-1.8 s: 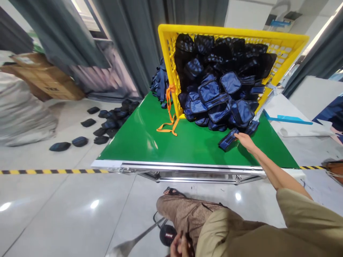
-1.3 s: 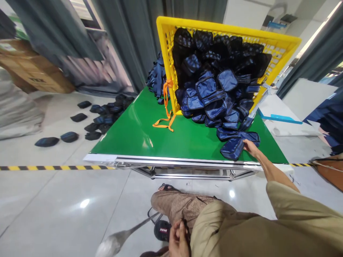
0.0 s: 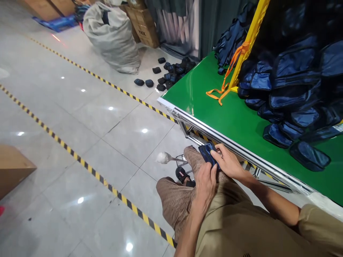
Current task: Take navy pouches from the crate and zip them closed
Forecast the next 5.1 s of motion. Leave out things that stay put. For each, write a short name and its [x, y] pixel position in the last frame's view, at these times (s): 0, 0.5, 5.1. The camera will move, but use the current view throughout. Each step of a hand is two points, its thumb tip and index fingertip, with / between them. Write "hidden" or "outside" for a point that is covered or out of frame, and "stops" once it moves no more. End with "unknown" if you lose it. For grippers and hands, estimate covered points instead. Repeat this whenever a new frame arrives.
navy zip pouch: [208, 154] [202, 158] [170, 159]
left hand: [213, 165]/[213, 173] [201, 164]/[207, 169] [168, 157]/[171, 163]
right hand: [213, 151]/[214, 153] [213, 147]/[214, 152] [175, 157]/[181, 158]

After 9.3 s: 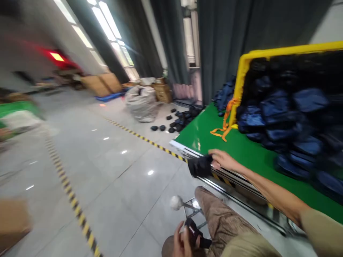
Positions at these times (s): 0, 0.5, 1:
navy zip pouch: hidden outside [311, 197]
right hand: [212, 157]/[207, 157] [317, 170]/[319, 160] [302, 188]/[319, 196]

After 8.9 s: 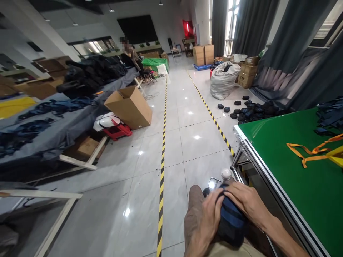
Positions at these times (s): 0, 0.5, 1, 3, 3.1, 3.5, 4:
navy zip pouch: [229, 218] [230, 228] [232, 223] [243, 215] [248, 182] [304, 91] hidden
left hand: [224, 196]/[226, 191] [218, 216]/[219, 224] [213, 210]/[216, 218] unknown
right hand: [226, 193]/[222, 196] [230, 218]/[226, 217] [239, 226]/[247, 238] [251, 195]/[250, 198] [266, 172]/[261, 171] outside outside

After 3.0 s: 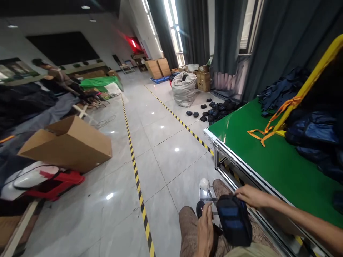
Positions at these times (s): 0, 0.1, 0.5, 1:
navy zip pouch: [234, 219] [229, 183] [243, 89] hidden
navy zip pouch: outside outside outside [336, 190]
right hand: [235, 194]/[235, 198] [239, 167]/[236, 167] [302, 166]/[305, 156] outside/[339, 193]

